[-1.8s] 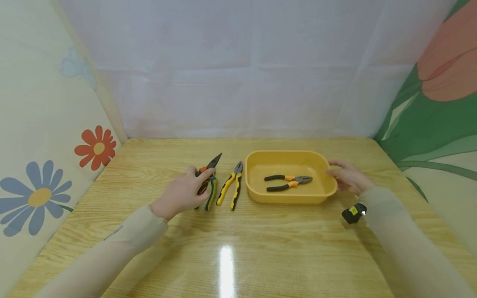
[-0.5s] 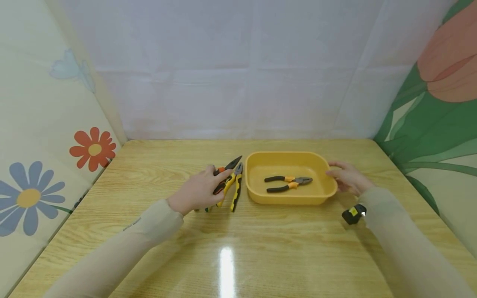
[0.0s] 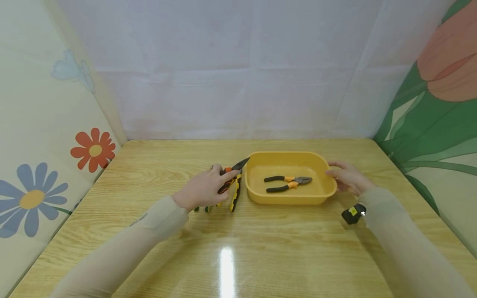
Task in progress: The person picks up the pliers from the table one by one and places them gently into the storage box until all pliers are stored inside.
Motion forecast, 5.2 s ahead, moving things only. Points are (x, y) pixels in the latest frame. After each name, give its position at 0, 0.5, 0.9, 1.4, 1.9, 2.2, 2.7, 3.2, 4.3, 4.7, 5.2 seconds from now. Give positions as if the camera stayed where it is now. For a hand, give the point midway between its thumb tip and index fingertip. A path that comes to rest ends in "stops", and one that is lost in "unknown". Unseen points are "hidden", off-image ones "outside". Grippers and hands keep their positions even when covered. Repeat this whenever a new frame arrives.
black and red needle-nose pliers: (231, 170) (239, 168) (243, 169) (248, 168) (253, 167) (257, 167) (260, 166) (266, 164) (276, 167) (278, 168) (282, 171)
left hand: (237, 182) (245, 181) (249, 181) (253, 180) (258, 180) (260, 179) (264, 178) (271, 174) (282, 175) (285, 176) (287, 178)

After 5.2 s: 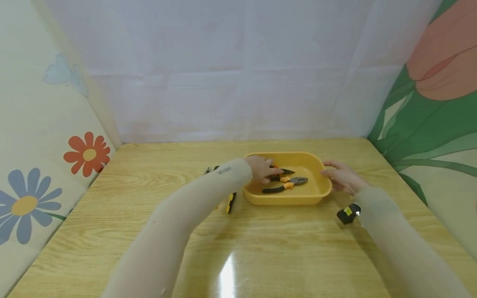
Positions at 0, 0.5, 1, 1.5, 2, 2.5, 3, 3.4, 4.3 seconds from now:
left hand: (283, 179) (279, 177) (277, 171) (268, 171) (260, 175) (248, 178) (236, 180) (229, 183) (221, 189)

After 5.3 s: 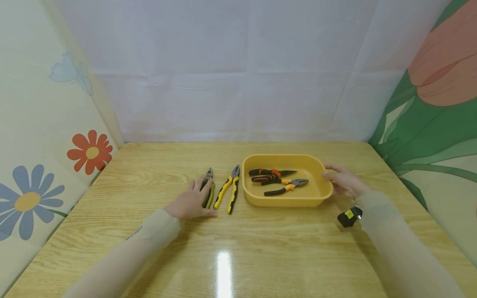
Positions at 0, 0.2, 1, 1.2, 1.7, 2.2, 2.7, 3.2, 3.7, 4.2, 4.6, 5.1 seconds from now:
green-handled pliers: (208, 187) (208, 187) (207, 182) (208, 181) (204, 179) (202, 176) (202, 172) (205, 169) (213, 167) (218, 166) (225, 166) (232, 167)
left hand: (218, 197) (218, 197) (214, 194) (213, 192) (212, 192) (210, 185) (210, 181) (212, 178) (220, 178) (225, 176) (234, 178) (239, 179)

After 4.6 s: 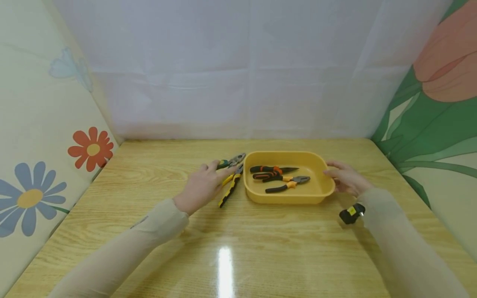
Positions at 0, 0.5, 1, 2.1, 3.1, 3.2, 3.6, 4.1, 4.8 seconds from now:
green-handled pliers: (226, 164) (234, 165) (240, 165) (260, 169) (278, 172) (280, 173) (284, 176) (286, 178) (285, 183)
left hand: (236, 176) (240, 177) (245, 177) (264, 181) (281, 184) (282, 184) (287, 184) (292, 189) (287, 187)

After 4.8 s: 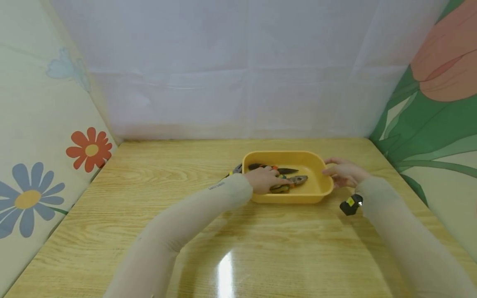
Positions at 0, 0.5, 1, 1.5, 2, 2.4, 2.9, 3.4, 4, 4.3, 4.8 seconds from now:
left hand: (286, 187) (277, 184) (265, 179) (252, 181) (242, 185) (240, 190) (240, 193) (241, 193) (239, 191) stops

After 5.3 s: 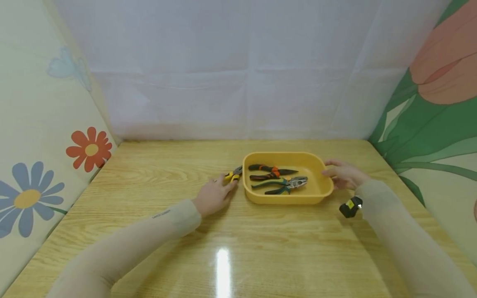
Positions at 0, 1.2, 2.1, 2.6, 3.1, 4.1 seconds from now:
yellow and black pliers: (230, 177) (233, 162) (252, 163) (261, 163) (270, 166) (280, 170)
left hand: (238, 189) (238, 174) (255, 176) (264, 176) (273, 179) (283, 182)

